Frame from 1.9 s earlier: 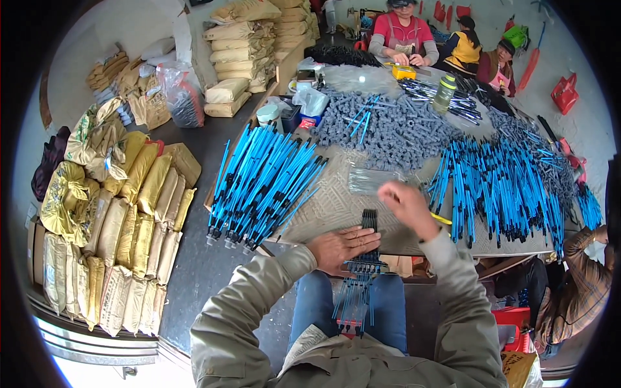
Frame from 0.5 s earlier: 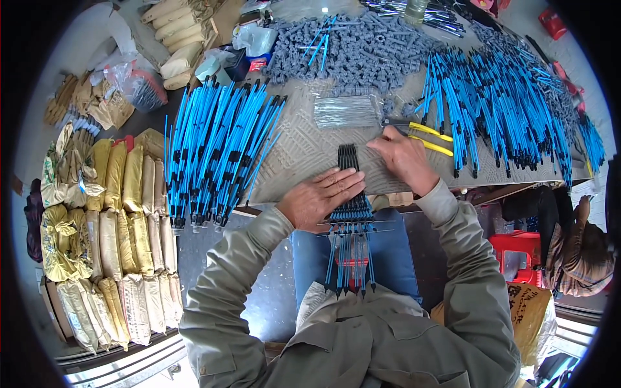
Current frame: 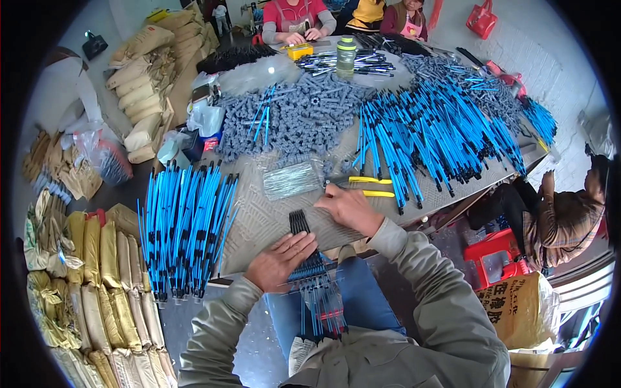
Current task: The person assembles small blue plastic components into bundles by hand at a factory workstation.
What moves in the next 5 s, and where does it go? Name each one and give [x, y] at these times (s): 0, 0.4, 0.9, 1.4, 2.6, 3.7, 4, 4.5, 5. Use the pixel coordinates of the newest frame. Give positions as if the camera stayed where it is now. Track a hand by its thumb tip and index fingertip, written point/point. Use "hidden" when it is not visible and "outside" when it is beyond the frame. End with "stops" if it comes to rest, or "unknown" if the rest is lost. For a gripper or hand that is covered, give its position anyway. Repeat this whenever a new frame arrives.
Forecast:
bundle of blue and black ribs threaded on wire: [311, 274] [309, 278] [312, 275] hidden [315, 274] [313, 290] [317, 283] [315, 298] [315, 274]
right hand: [328, 208]/[319, 206] [326, 209]/[315, 208] [329, 207]/[319, 205] [328, 204]/[317, 203] [312, 205]/[310, 202] [314, 287]/[317, 272] [317, 280]/[321, 273] [316, 278]/[321, 272] [304, 269]/[292, 247]

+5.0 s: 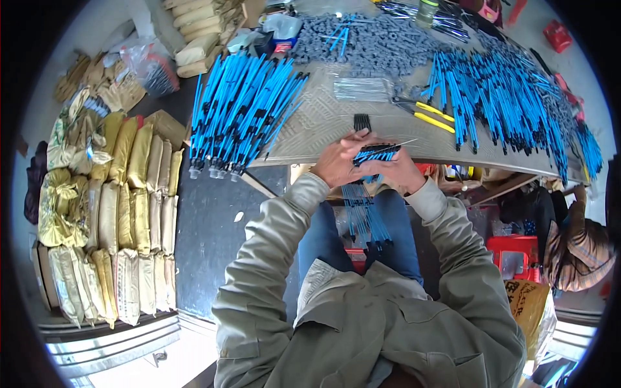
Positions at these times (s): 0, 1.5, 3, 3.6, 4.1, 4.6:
bundle of blue and black ribs threaded on wire: [369, 179] [419, 223] [410, 229] [414, 228] [416, 230] [412, 233]
grey slotted plastic hub: hidden hidden [391, 195] [400, 195] [406, 197] [399, 198]
left hand: [379, 173]/[373, 142] [399, 93]/[401, 80] [379, 187]/[389, 183] [401, 212]/[397, 182] [403, 215]/[403, 185] [402, 215]/[398, 189]
right hand: [362, 167]/[356, 142] [409, 220]/[406, 212] [402, 222]/[394, 212] [406, 223]/[401, 214] [406, 227]/[403, 216] [402, 229]/[399, 219]

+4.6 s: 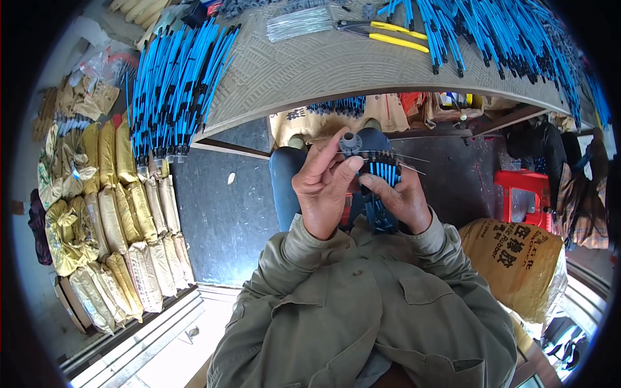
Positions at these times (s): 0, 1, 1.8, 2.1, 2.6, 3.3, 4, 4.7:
bundle of blue and black ribs threaded on wire: [378, 184] [367, 190] [378, 198] [375, 199] [364, 203] [373, 208] [366, 204] [366, 204]
grey slotted plastic hub: [350, 145] [336, 161] [343, 175] [340, 179] [333, 174] [344, 186] [338, 187] [340, 197]
left hand: [357, 166]/[346, 133] [332, 173]/[332, 148] [340, 193]/[343, 162] [341, 196]/[345, 164] [329, 190]/[335, 159] [337, 200]/[351, 172] [334, 200]/[343, 171] [333, 208]/[347, 181]
right hand: [365, 181]/[361, 167] [356, 187]/[356, 166] [362, 204]/[362, 177] [362, 202]/[362, 175] [360, 198]/[359, 181] [369, 199]/[359, 182] [366, 197]/[359, 186] [363, 212]/[357, 195]

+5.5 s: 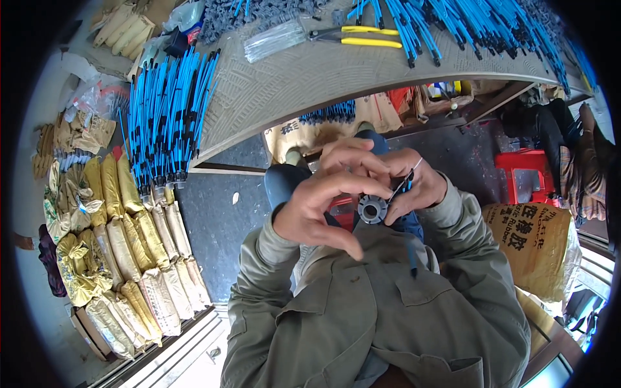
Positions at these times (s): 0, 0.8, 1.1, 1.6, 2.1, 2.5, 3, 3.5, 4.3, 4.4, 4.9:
bundle of blue and black ribs threaded on wire: [396, 206] [364, 178] [356, 185] [350, 185] [347, 181] [349, 188] [347, 187] [338, 194] [371, 211] [375, 212] [345, 195]
grey slotted plastic hub: [372, 209] [338, 159] [328, 163] [322, 167] [314, 168] [312, 168] [314, 185] [303, 192] [343, 210] [346, 212] [288, 175]
left hand: [365, 245]/[380, 205] [343, 175]/[344, 146] [333, 178]/[328, 152] [329, 179]/[324, 154] [322, 174]/[319, 154] [317, 178]/[317, 156] [324, 188]/[319, 165] [312, 199]/[312, 171] [369, 202]/[352, 191] [372, 203]/[355, 193] [319, 165]/[300, 162]
right hand: [383, 225]/[378, 202] [341, 180]/[360, 172] [349, 185]/[357, 177] [343, 183]/[344, 167] [344, 185]/[351, 164] [349, 184]/[337, 159] [353, 198]/[341, 181] [351, 195]/[345, 185] [376, 209]/[379, 201] [378, 211]/[382, 205] [421, 193]/[415, 173]

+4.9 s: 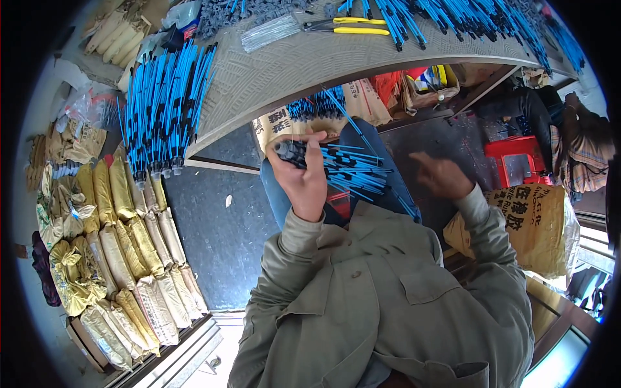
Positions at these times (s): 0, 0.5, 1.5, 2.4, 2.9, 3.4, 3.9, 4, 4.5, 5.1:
bundle of blue and black ribs threaded on wire: [344, 168] [267, 227] [268, 183] [258, 187] [268, 209] [266, 206] [263, 201] [264, 202] [279, 204] [270, 205]
grey slotted plastic hub: [288, 151] [198, 233] [258, 179] [254, 176] [267, 197] [265, 196] [262, 189] [262, 190] [279, 193] [269, 194]
yellow-handled pliers: [345, 26] [345, 26] [336, 26] [341, 26] [252, 115] [249, 125] [289, 144] [298, 147] [298, 140] [306, 172]
left hand: [318, 140]/[300, 138] [231, 214]/[210, 211] [275, 173]/[262, 164] [270, 173]/[257, 163] [284, 191]/[268, 180] [285, 188]/[266, 174] [279, 185]/[261, 171] [280, 183]/[262, 169] [289, 194]/[271, 173] [282, 190]/[262, 176]
right hand: [416, 172]/[409, 152] [341, 132]/[329, 121] [343, 54]/[353, 41] [348, 36]/[355, 33] [274, 168]/[266, 159] [270, 168]/[256, 147] [313, 147]/[292, 136] [328, 139]/[305, 127] [327, 122]/[306, 111] [317, 172]/[313, 158]

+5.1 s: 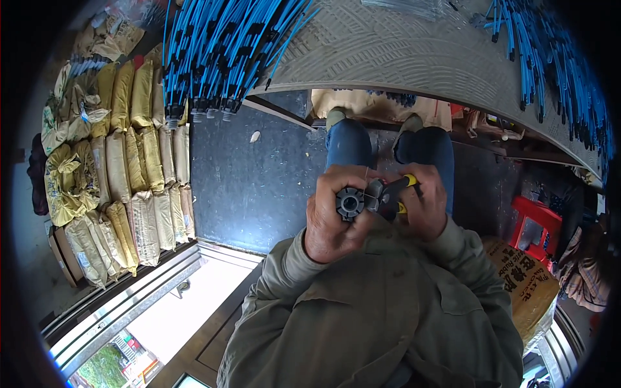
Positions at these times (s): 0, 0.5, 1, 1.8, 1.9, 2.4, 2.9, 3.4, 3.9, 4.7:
bundle of blue and black ribs threaded on wire: [347, 215] [349, 217] [348, 207] [335, 207] [337, 207] [339, 205] [333, 208] [335, 218] hidden hidden
grey slotted plastic hub: [350, 203] [352, 203] [349, 191] [336, 190] [338, 190] [341, 188] [333, 191] [342, 203] [331, 224] [340, 222]
yellow-handled pliers: [397, 194] [400, 135] [432, 182] [421, 160] [421, 162] [418, 164] [407, 164] [412, 191] [406, 227] [413, 230]
left hand: [363, 199]/[354, 182] [372, 199]/[364, 183] [370, 189]/[361, 172] [355, 189]/[345, 173] [356, 189]/[345, 174] [357, 189]/[346, 173] [352, 189]/[339, 174] [351, 208]/[356, 176] [368, 265]/[373, 205] [365, 263]/[382, 207]
right hand: [399, 188]/[403, 174] [381, 188]/[377, 175] [379, 192]/[383, 185] [406, 137]/[411, 129] [408, 139]/[410, 131] [413, 136]/[397, 134] [408, 147]/[397, 140] [432, 208]/[435, 181] [432, 260]/[417, 214] [451, 252]/[437, 214]

